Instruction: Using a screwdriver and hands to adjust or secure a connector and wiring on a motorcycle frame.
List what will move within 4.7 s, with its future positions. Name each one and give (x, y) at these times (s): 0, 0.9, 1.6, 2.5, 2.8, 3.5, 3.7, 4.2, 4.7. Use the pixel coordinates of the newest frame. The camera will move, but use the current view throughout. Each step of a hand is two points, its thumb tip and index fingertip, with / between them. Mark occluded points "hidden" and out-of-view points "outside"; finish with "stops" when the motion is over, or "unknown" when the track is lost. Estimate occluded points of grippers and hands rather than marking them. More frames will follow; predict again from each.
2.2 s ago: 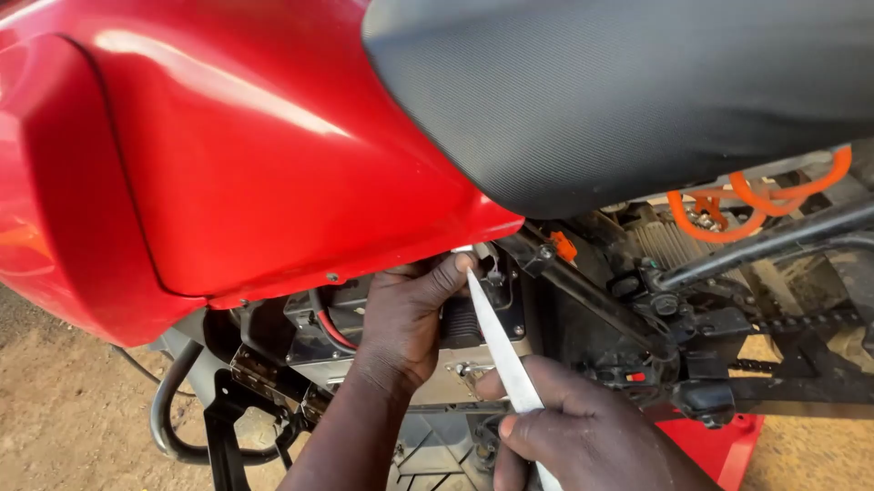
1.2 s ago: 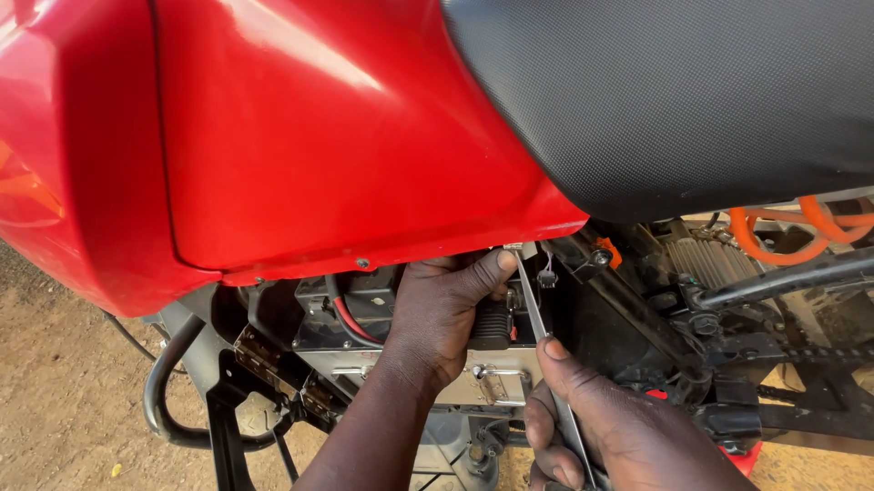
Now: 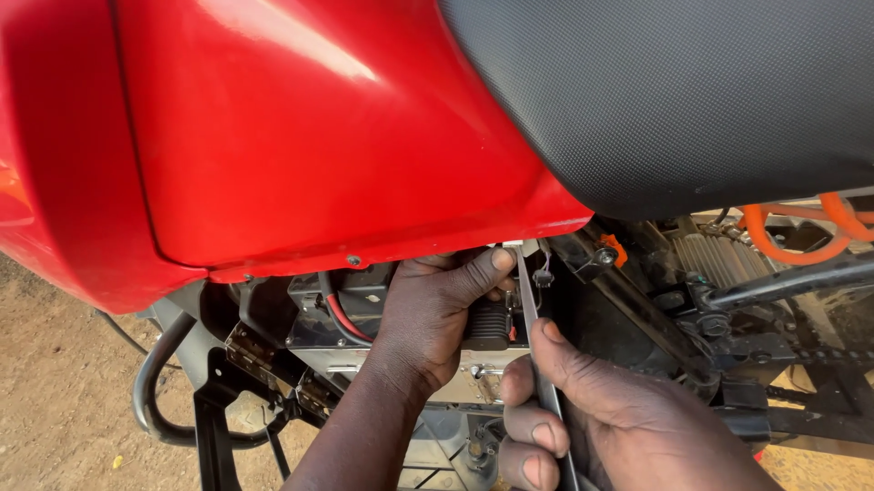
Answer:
knife with black handle: (545, 379) (538, 381) (543, 386) (540, 391) (541, 393) (535, 395) stops
left hand: (509, 256)/(505, 252) (504, 252)/(504, 255) (501, 254)/(502, 268) (501, 255)/(499, 262) (501, 257)/(499, 263) (500, 256)/(500, 261) (500, 253)/(498, 262) (501, 256)/(499, 263) (500, 256)/(499, 272)
right hand: (542, 316)/(516, 389) (542, 322)/(498, 382) (535, 323)/(493, 369) (522, 334)/(487, 373) (524, 333)/(494, 377) (513, 339)/(486, 385) stops

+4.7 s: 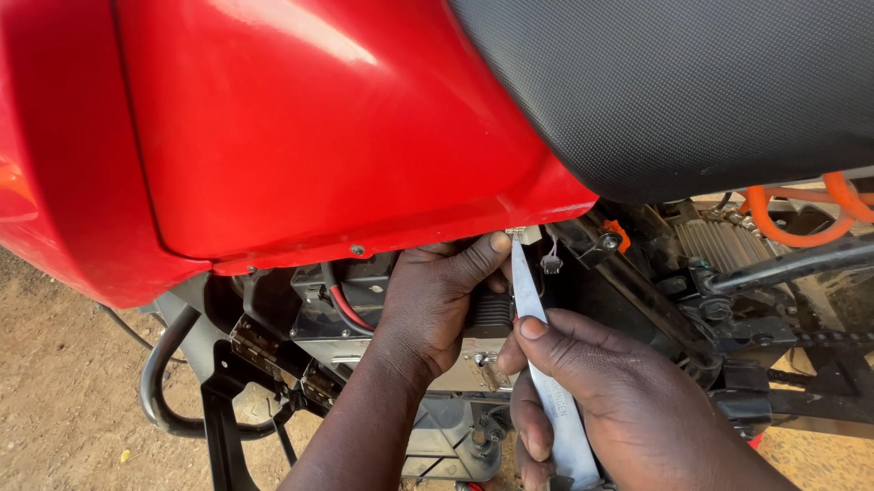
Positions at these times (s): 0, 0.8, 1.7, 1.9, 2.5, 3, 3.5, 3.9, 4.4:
knife with black handle: (545, 378) (545, 379) (545, 387) (534, 375) (522, 376) (519, 377) (546, 377) stops
left hand: (507, 240)/(507, 256) (514, 242)/(511, 243) (510, 241)/(514, 237) (510, 235)/(505, 243) (512, 240)/(508, 221) (511, 238)/(505, 222) (504, 225)/(512, 226) (494, 228)/(511, 230) (500, 225)/(504, 215)
right hand: (526, 319)/(501, 367) (523, 321)/(501, 366) (527, 325)/(502, 365) (503, 353)/(485, 407) (492, 366)/(468, 425) (498, 345)/(478, 428) (538, 284)/(494, 374) (530, 305)/(500, 380) (518, 301)/(498, 374)

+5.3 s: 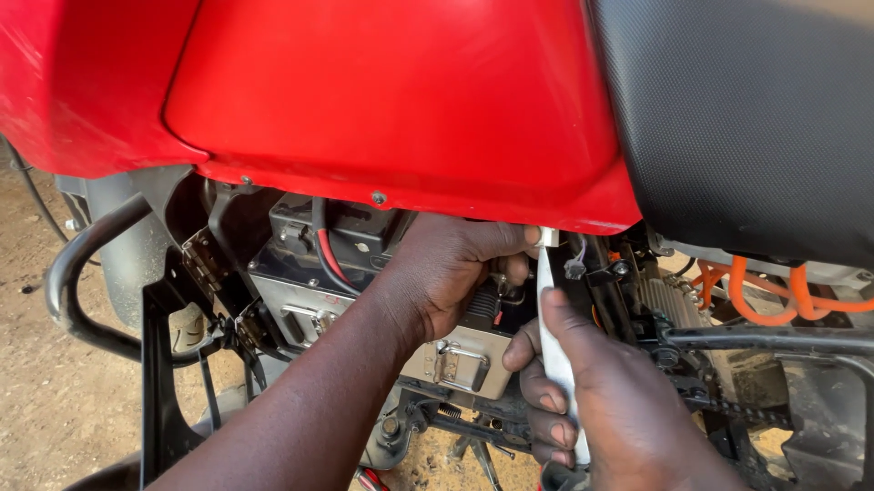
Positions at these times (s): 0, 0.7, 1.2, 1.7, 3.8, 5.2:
knife with black handle: (560, 375) (552, 366) (551, 364) (548, 368) (545, 407) (546, 434)
left hand: (537, 236)/(537, 229) (544, 225)/(537, 227) (541, 225)/(540, 230) (542, 226)/(534, 231) (148, 403)/(200, 333) (516, 239)/(538, 242)
right hand: (549, 287)/(513, 362) (549, 286)/(518, 368) (548, 282)/(521, 365) (547, 284)/(515, 368) (530, 348)/(495, 353) (533, 335)/(499, 368)

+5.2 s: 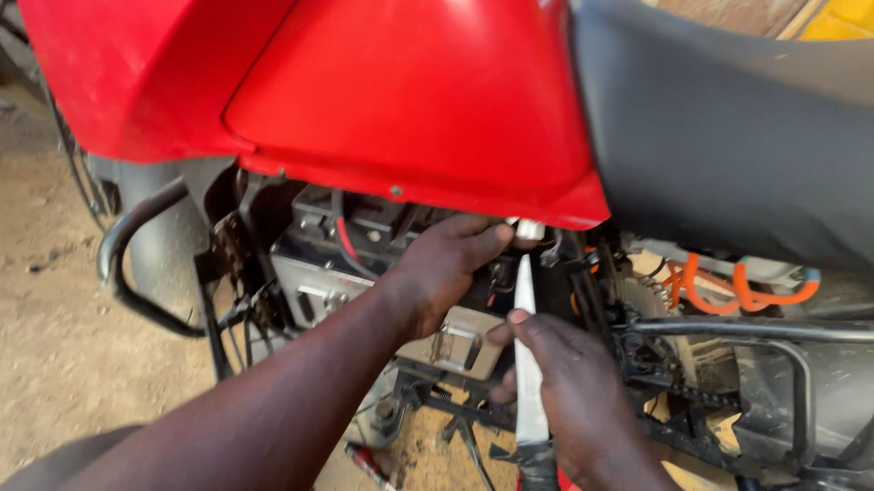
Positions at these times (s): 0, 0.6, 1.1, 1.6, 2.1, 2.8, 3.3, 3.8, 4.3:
knife with black handle: (530, 389) (537, 359) (537, 364) (556, 359) (547, 358) (553, 359) (540, 359) stops
right hand: (523, 308)/(493, 336) (524, 290)/(495, 315) (522, 284)/(500, 305) (532, 280)/(516, 307) (528, 287)/(514, 312) (531, 281)/(514, 310) (520, 288)/(508, 317) (519, 282)/(508, 305) (523, 283)/(512, 313)

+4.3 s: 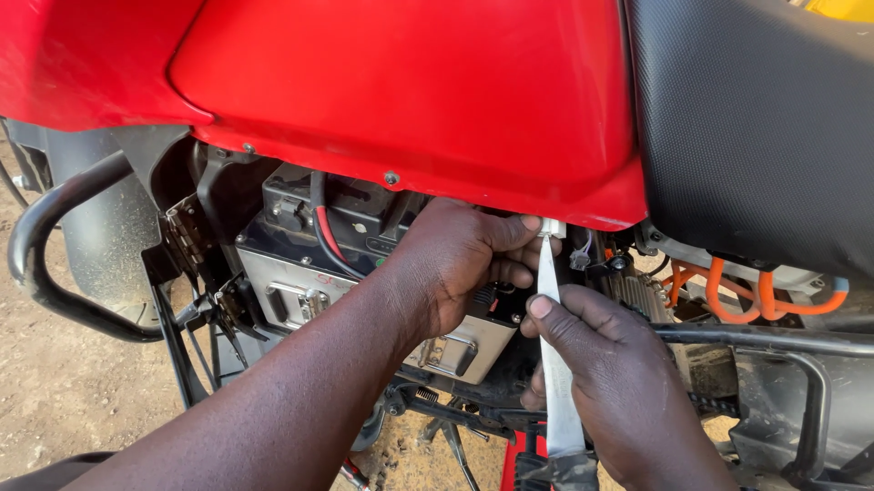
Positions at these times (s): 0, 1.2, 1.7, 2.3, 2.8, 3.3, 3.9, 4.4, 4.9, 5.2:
knife with black handle: (559, 382) (555, 383) (553, 382) (552, 381) (550, 376) (541, 375) (512, 372) stops
left hand: (537, 222)/(547, 223) (536, 226)/(550, 222) (536, 226)/(548, 221) (517, 213)/(531, 214) (531, 220)/(541, 224) (533, 223)/(537, 230) (537, 216)/(536, 231) (535, 223)/(530, 229) (536, 224)/(527, 234) (539, 219)/(535, 230)
right hand: (537, 295)/(523, 328) (533, 296)/(518, 329) (535, 292)/(526, 318) (528, 302)/(517, 340) (531, 290)/(511, 326) (535, 285)/(508, 287) (519, 289)/(496, 316) (527, 282)/(500, 316) (524, 282)/(502, 296) (521, 283)/(503, 286)

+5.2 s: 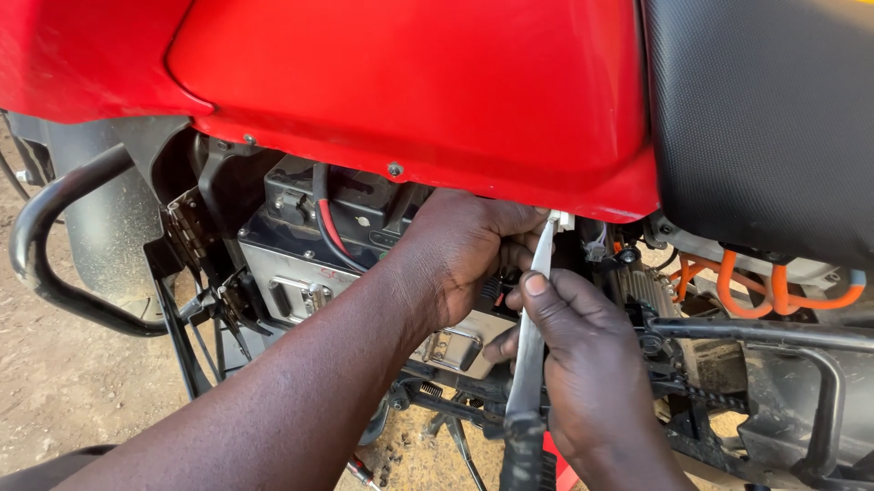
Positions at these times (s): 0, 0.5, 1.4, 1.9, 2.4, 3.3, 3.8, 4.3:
knife with black handle: (529, 368) (524, 368) (527, 372) (529, 383) (559, 379) (561, 371) stops
left hand: (551, 213)/(547, 224) (545, 211)/(540, 223) (528, 249)/(535, 235) (513, 209)/(509, 235) (558, 212)/(569, 214) (558, 217)/(557, 223) stops
right hand: (533, 278)/(513, 281) (532, 283)/(511, 273) (529, 285)/(506, 298) (521, 307)/(500, 331) (550, 292)/(527, 312) (545, 283)/(530, 308) (545, 293)/(535, 324) (543, 290)/(537, 323)

